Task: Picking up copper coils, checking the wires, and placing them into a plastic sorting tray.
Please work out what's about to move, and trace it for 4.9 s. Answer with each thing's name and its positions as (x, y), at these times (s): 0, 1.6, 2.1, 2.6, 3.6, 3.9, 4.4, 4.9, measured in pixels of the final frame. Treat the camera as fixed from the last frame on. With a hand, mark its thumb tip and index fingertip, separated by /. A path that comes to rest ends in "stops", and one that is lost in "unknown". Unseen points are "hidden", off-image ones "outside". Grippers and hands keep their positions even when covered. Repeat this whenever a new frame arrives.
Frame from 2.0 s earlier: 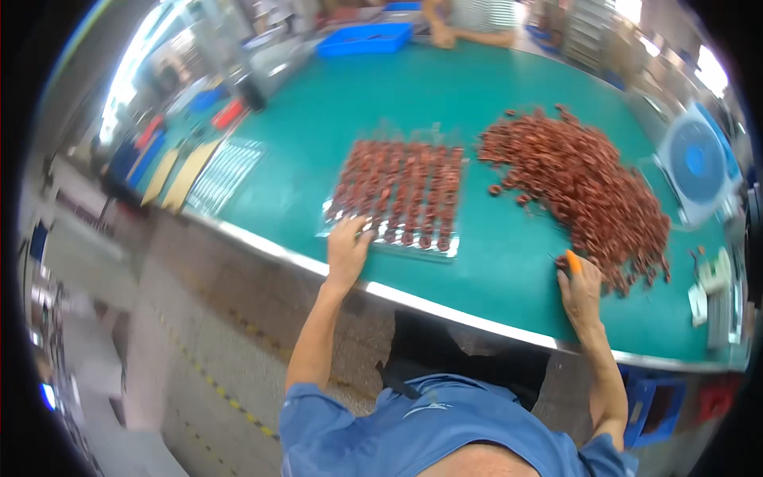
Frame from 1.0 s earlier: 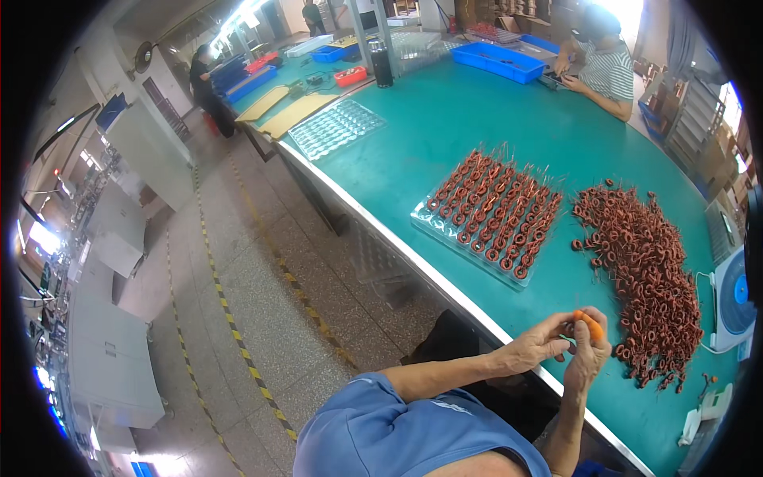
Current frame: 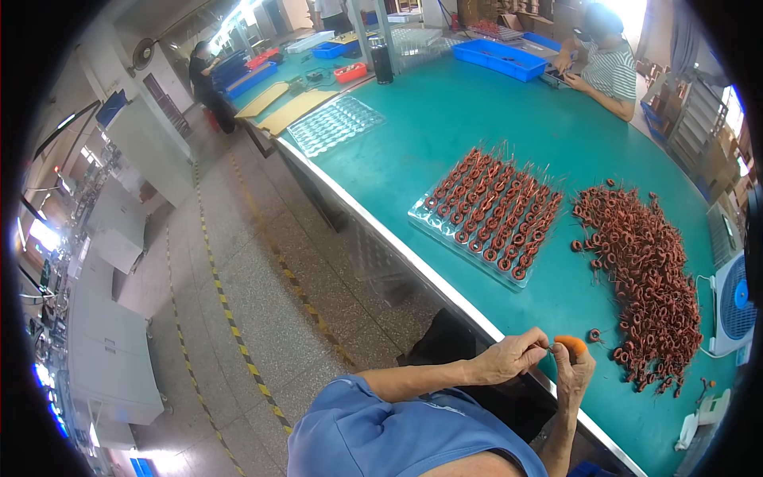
copper wire ring coil: (542, 351) (550, 339) (549, 340) (553, 357) (542, 369) (535, 355) (540, 357) (532, 361)
left hand: (543, 350)/(543, 350) (560, 340)/(557, 342) (556, 340)/(560, 340) (557, 364)/(569, 350) (550, 374)/(552, 374) (542, 353)/(544, 356) (539, 359)/(551, 340) (519, 369)/(528, 363)
right hand: (558, 343)/(557, 344) (585, 347)/(574, 339) (566, 344)/(555, 339) (585, 362)/(571, 360) (575, 370)/(569, 373) (572, 347)/(560, 347) (553, 356)/(543, 360) (542, 359)/(534, 368)

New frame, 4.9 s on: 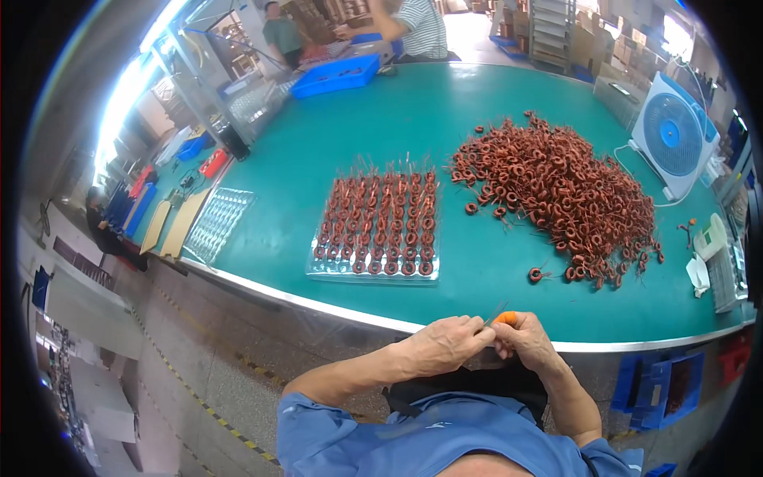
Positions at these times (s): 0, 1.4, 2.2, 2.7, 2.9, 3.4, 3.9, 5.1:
copper wire ring coil: (484, 333) (483, 317) (475, 335) (468, 336) (412, 318) (364, 314) (338, 275) (345, 266)
left hand: (476, 346)/(480, 337) (495, 327)/(495, 308) (480, 336)/(486, 332) (468, 330)/(472, 329) (413, 309)/(415, 306) (361, 307)/(361, 305) (339, 272)/(337, 272) (345, 260)/(343, 258)
right hand: (493, 325)/(492, 336) (506, 310)/(508, 313) (495, 332)/(488, 316) (491, 322)/(492, 313) (527, 283)/(535, 265) (527, 282)/(536, 266) (528, 282)/(538, 265) (534, 282)/(544, 264)

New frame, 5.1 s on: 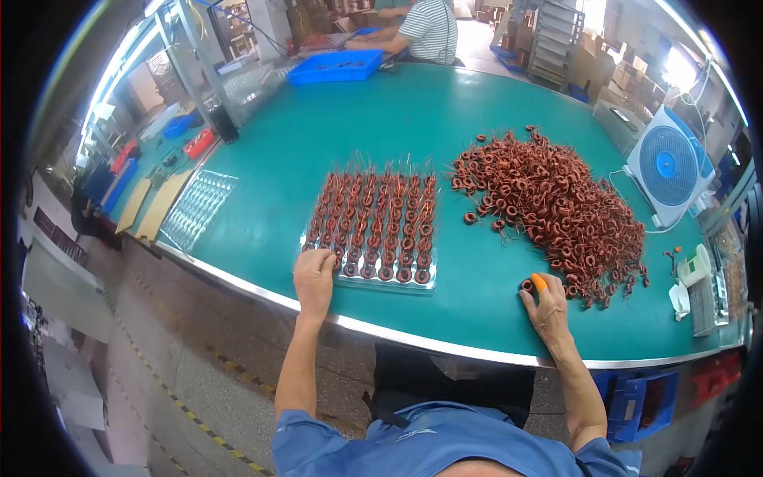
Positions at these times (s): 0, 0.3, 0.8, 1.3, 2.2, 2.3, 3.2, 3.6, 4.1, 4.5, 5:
copper wire ring coil: (527, 286) (527, 286) (527, 286) (527, 286) (538, 280) (530, 288) (499, 329) (491, 326) (465, 308) (466, 299) (464, 315)
left hand: (332, 258)/(330, 255) (334, 258)/(332, 257) (333, 261)/(331, 258) (333, 261)/(330, 259) (342, 264)/(344, 259) (398, 287)/(403, 282) (495, 333)/(504, 324) (489, 318)/(497, 317) (470, 318)/(471, 297) (471, 306)/(472, 287) (471, 319)/(471, 307)
right hand: (524, 294)/(535, 277) (522, 292)/(535, 272) (684, 164)/(729, 128) (562, 222)/(575, 190) (525, 292)/(535, 279) (519, 297)/(531, 281) (502, 325)/(499, 320) (507, 323)/(506, 317) (502, 296)/(491, 280) (492, 302)/(480, 300) (500, 313)/(487, 324)

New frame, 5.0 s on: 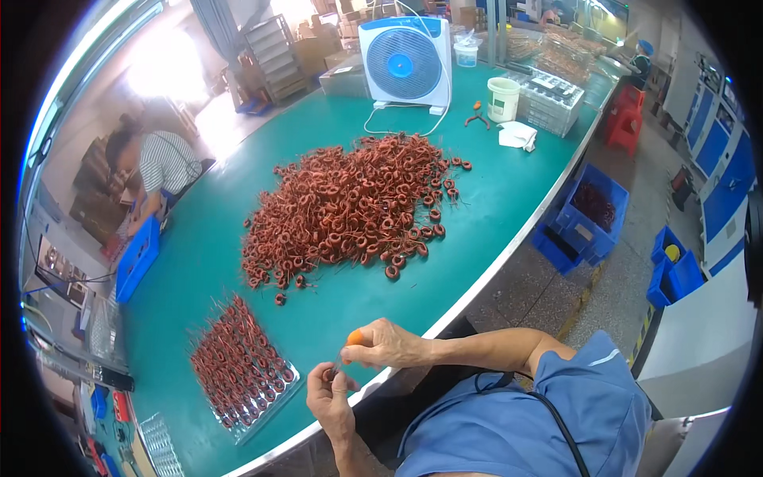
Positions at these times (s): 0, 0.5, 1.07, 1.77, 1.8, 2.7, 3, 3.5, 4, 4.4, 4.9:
copper wire ring coil: (330, 376) (337, 383) (349, 386) (339, 383) (337, 386) (352, 382) (342, 377) (325, 389) (232, 453) (224, 441) (232, 428)
left hand: (339, 372)/(331, 364) (349, 374)/(358, 371) (358, 384)/(358, 373) (355, 370)/(344, 359) (354, 371)/(344, 362) (370, 382)/(360, 376) (363, 374)/(348, 369) (331, 384)/(330, 372) (249, 427)/(249, 424) (231, 426)/(228, 425) (227, 441)/(218, 438)
right hand: (345, 351)/(353, 363) (354, 350)/(355, 349) (361, 368)/(357, 364) (369, 319)/(363, 326) (369, 327)/(364, 335) (362, 361)/(371, 365) (353, 356)/(360, 364) (332, 367)/(326, 362) (359, 277)/(345, 256) (370, 254)/(367, 246) (358, 253)/(353, 252)

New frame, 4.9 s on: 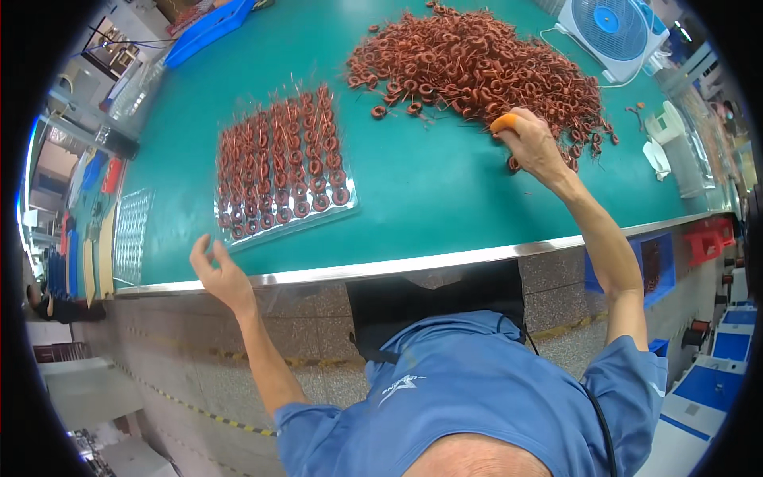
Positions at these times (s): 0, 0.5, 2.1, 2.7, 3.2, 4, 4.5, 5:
copper wire ring coil: (500, 134) (497, 161) (438, 221) (472, 203) (449, 211) (440, 218) (434, 218) (446, 227)
left hand: (217, 241)/(208, 234) (303, 243)/(301, 232) (449, 235)/(444, 211) (471, 206)/(468, 184) (459, 216)/(461, 204) (449, 215)/(452, 210) (446, 219)/(448, 205) (440, 220)/(454, 221)
right hand: (504, 130)/(499, 125) (504, 174)/(501, 161) (447, 199)/(436, 206) (493, 198)/(503, 196) (479, 192)/(471, 195) (467, 197)/(468, 195) (468, 198)/(454, 205) (475, 192)/(465, 201)

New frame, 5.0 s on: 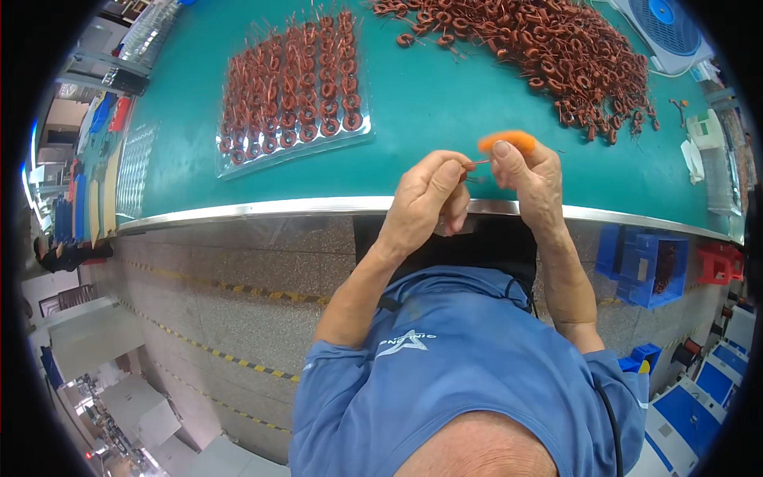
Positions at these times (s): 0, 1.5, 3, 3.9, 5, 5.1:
copper wire ring coil: (459, 174) (446, 187) (424, 168) (410, 183) (224, 165) (229, 159)
left hand: (453, 164)/(469, 168) (457, 183)/(465, 179) (432, 174)/(427, 153) (412, 179)/(414, 162) (217, 162)/(215, 158) (224, 155)/(224, 152)
right hand: (497, 139)/(484, 148) (501, 156)/(495, 145) (456, 142)/(452, 157) (439, 136)/(423, 158) (542, 138)/(529, 134) (540, 138)/(528, 135)

